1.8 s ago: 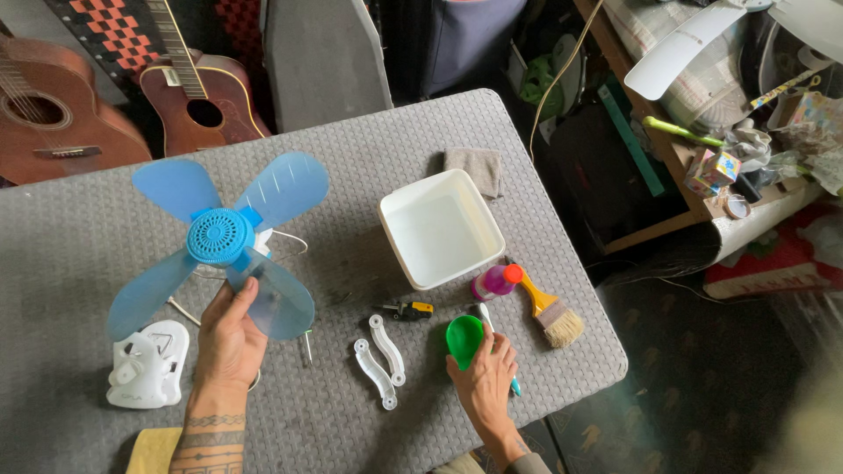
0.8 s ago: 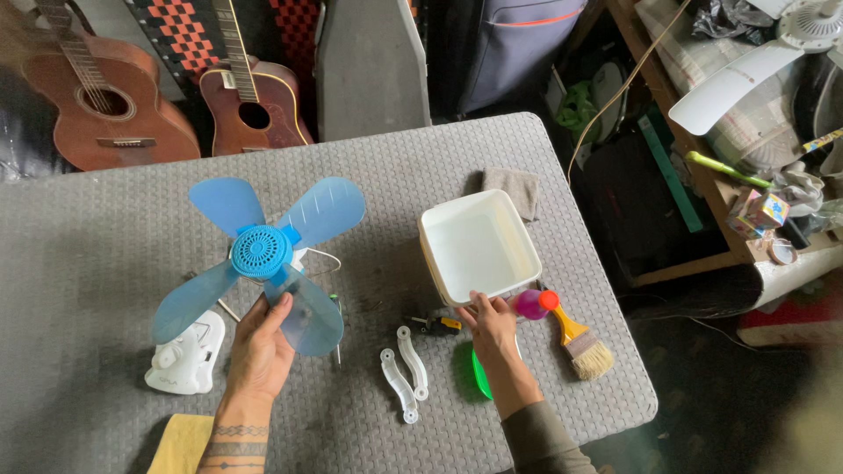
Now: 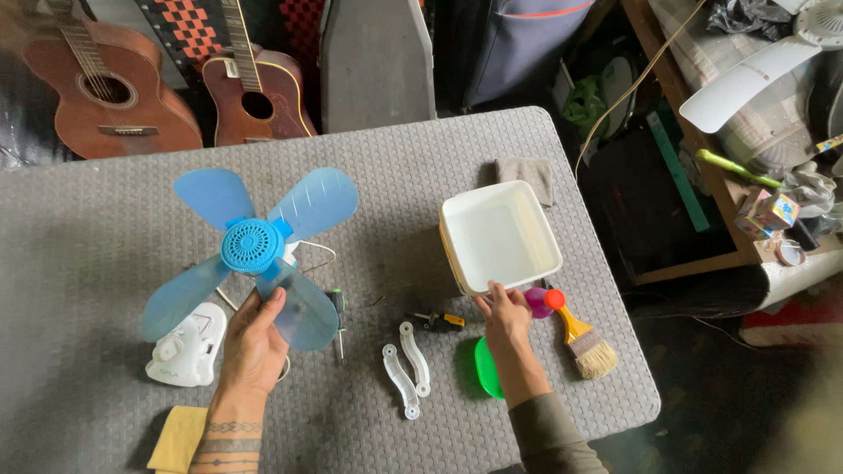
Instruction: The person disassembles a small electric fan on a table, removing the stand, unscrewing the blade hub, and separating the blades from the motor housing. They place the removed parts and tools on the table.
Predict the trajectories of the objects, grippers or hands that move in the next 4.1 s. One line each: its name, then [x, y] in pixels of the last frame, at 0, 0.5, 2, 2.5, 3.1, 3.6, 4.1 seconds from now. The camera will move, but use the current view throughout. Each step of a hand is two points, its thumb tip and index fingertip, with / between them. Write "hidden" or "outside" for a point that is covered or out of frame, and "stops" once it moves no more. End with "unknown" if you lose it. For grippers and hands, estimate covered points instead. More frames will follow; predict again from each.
blue four-blade electric fan: [252, 246] [263, 248] [235, 256] [195, 246] [304, 254] [369, 248] [371, 242]
yellow and black stubby screwdriver: [443, 321] [437, 322] [470, 321] stops
left hand: [277, 293]/[284, 273] [286, 296]/[291, 277] [258, 301]/[266, 280] [224, 293]/[237, 269] [305, 300]/[314, 281] [347, 280]/[358, 274] [349, 257]/[366, 252]
right hand: [495, 283]/[493, 286] [441, 339]/[452, 313] [441, 326]/[441, 304] [438, 333]/[443, 318] [444, 361]/[450, 354] [450, 376]/[449, 370] [447, 379]/[441, 372]

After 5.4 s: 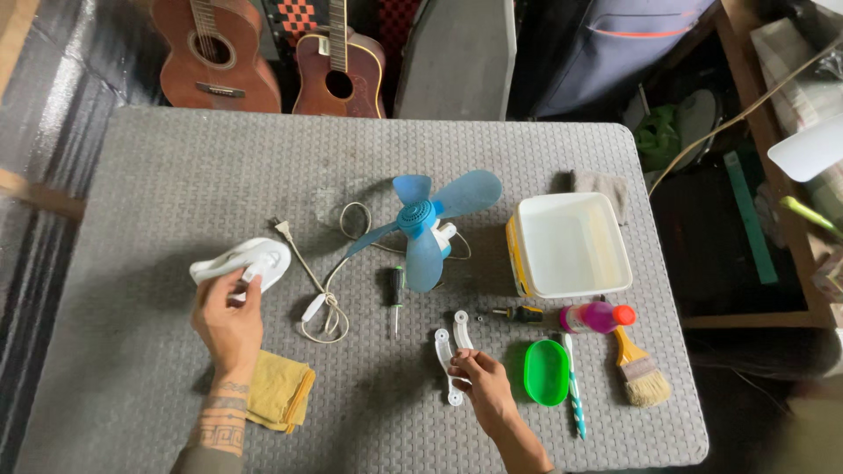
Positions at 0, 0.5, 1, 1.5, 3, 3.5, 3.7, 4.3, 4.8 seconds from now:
white fan clip stand: [245, 266] [273, 253] [362, 282] [297, 250] [249, 307] [250, 305] [259, 293] [289, 286] [261, 295]
folded yellow cloth: [278, 391] [278, 391] [278, 391] [278, 391] [296, 371] [312, 385] stops
left hand: [257, 280]/[245, 271] [313, 301]/[306, 286] [381, 349]/[392, 328] [301, 282]/[286, 270] [265, 357]/[270, 353] [268, 330]/[222, 308] [262, 304]/[236, 289] [261, 341]/[262, 323] [263, 320]/[258, 307]
right hand: [462, 356]/[458, 356] [454, 343]/[448, 346] [453, 289]/[445, 283] [474, 282]/[477, 281] [458, 331]/[458, 331] [459, 335]/[459, 337] [456, 339]/[455, 341] [446, 338]/[448, 340] [459, 331]/[460, 328]

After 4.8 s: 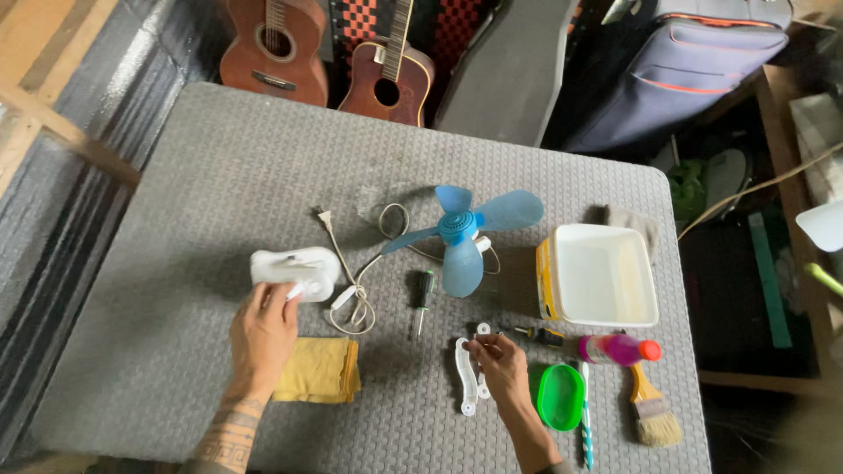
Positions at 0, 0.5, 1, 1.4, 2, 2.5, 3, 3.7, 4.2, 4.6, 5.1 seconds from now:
blue four-blade electric fan: [460, 230] [460, 230] [459, 226] [469, 225] [534, 249] [572, 271] [595, 275] [600, 274] [612, 282] [597, 295] [618, 270]
white fan clip stand: [295, 273] [312, 274] [343, 305] stops
left hand: [295, 296]/[293, 283] [331, 268]/[313, 247] [466, 228]/[435, 199] [472, 236]/[458, 209] [555, 270]/[533, 201] [596, 295]/[592, 227] [620, 303]/[613, 233] [607, 299]/[589, 245] [600, 301]/[590, 266] [593, 263]/[593, 284] [533, 255]/[521, 229]
right hand: [473, 341]/[474, 339] [489, 338]/[494, 336] [502, 346]/[505, 340] [529, 314]/[526, 310] [558, 246]/[554, 238] [611, 258]/[592, 276] [632, 264]/[619, 268] [641, 270]/[633, 254] [659, 311]/[633, 226] [622, 279]/[618, 225] [649, 239]/[605, 257]

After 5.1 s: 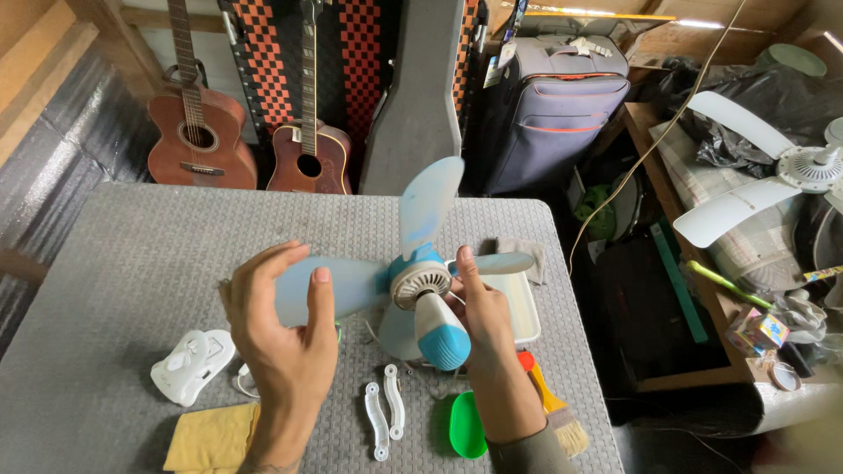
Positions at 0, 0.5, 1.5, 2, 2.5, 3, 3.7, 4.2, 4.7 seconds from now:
blue four-blade electric fan: [420, 282] [425, 277] [398, 284] [367, 281] [365, 299] [376, 308] [413, 276] [382, 275] [370, 271]
left hand: [321, 277]/[298, 257] [350, 303]/[325, 274] [388, 293]/[390, 264] [354, 269]/[358, 257] [367, 282]/[382, 263] [393, 264]/[385, 254] [304, 262]/[301, 253] [403, 310]/[366, 274] [394, 252]/[347, 247]
right hand: [466, 254]/[448, 276] [479, 259]/[431, 289] [454, 272]/[412, 302] [449, 319]/[423, 330] [438, 291]/[439, 251] [416, 331]/[408, 315] [434, 308]/[422, 300] [404, 315]/[413, 315] [391, 323]/[401, 333]

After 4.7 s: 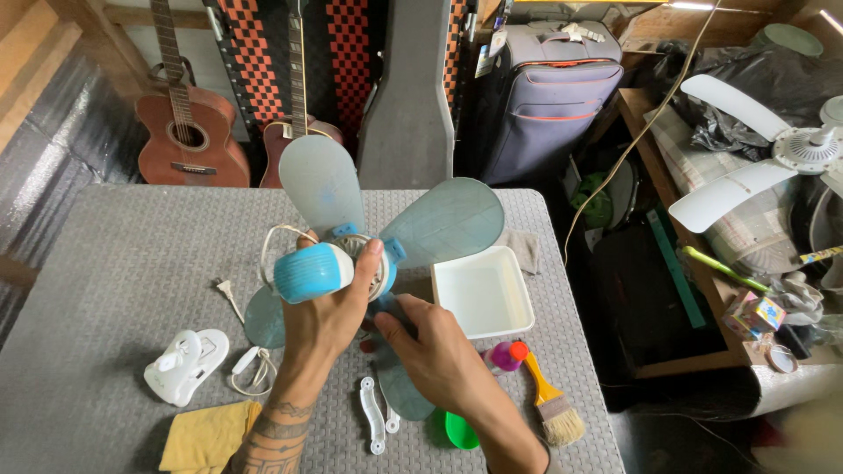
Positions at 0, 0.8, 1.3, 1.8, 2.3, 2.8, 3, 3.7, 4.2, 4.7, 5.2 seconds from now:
blue four-blade electric fan: [356, 269] [358, 258] [359, 251] [371, 237] [393, 235] [388, 231] [396, 227] [403, 227] [410, 227] [406, 231] [392, 237]
left hand: [380, 249]/[332, 245] [391, 238]/[340, 245] [387, 227]/[358, 238] [404, 223]/[366, 210] [433, 219]/[369, 186] [431, 231]/[395, 210] [433, 229]/[369, 201] [441, 223]/[388, 214] [448, 216]/[368, 178] [426, 224]/[365, 169] [443, 246]/[367, 201]
right hand: [378, 321]/[389, 330] [373, 295]/[389, 315] [367, 296]/[367, 321] [378, 288]/[375, 315] [385, 293]/[382, 294] [382, 291]/[373, 301] [367, 312]/[368, 302] [379, 304]/[373, 299] [385, 295]/[373, 288] [401, 296]/[395, 300] [401, 309]/[390, 306]

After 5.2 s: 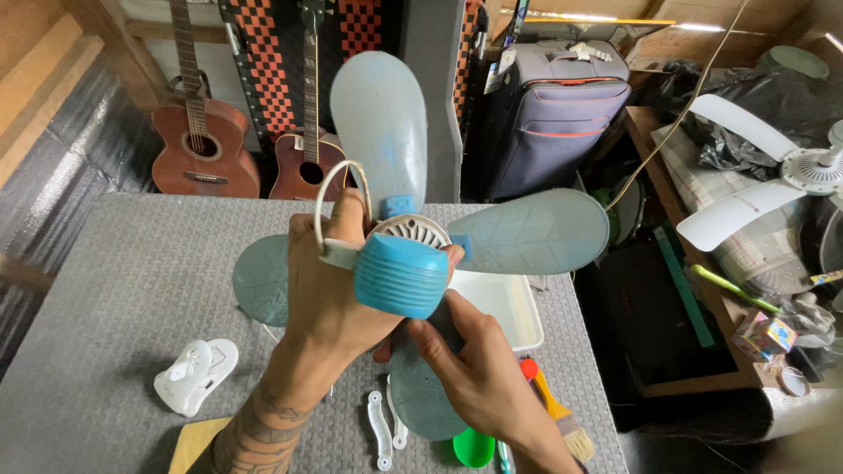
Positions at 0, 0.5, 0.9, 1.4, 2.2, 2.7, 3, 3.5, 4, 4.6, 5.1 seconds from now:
blue four-blade electric fan: [407, 250] [399, 251] [385, 266] [370, 275] [337, 268] [358, 305] [350, 306] [345, 297] [343, 295] [336, 302] [219, 281]
left hand: [458, 260]/[384, 215] [445, 256]/[359, 213] [427, 260]/[352, 248] [398, 260]/[350, 266] [366, 260]/[328, 257] [338, 326]/[357, 299] [338, 309]/[361, 296] [335, 297]/[362, 259] [343, 297]/[378, 273] [321, 308]/[359, 304] [213, 281]/[239, 262]
right hand: [414, 322]/[403, 318] [414, 303]/[408, 304] [396, 312]/[399, 324] [395, 331]/[385, 346] [425, 338]/[415, 297] [474, 321]/[446, 305] [471, 309]/[440, 292] [455, 309]/[427, 293] [453, 305]/[424, 292] [453, 308]/[425, 295] [433, 315]/[420, 313]

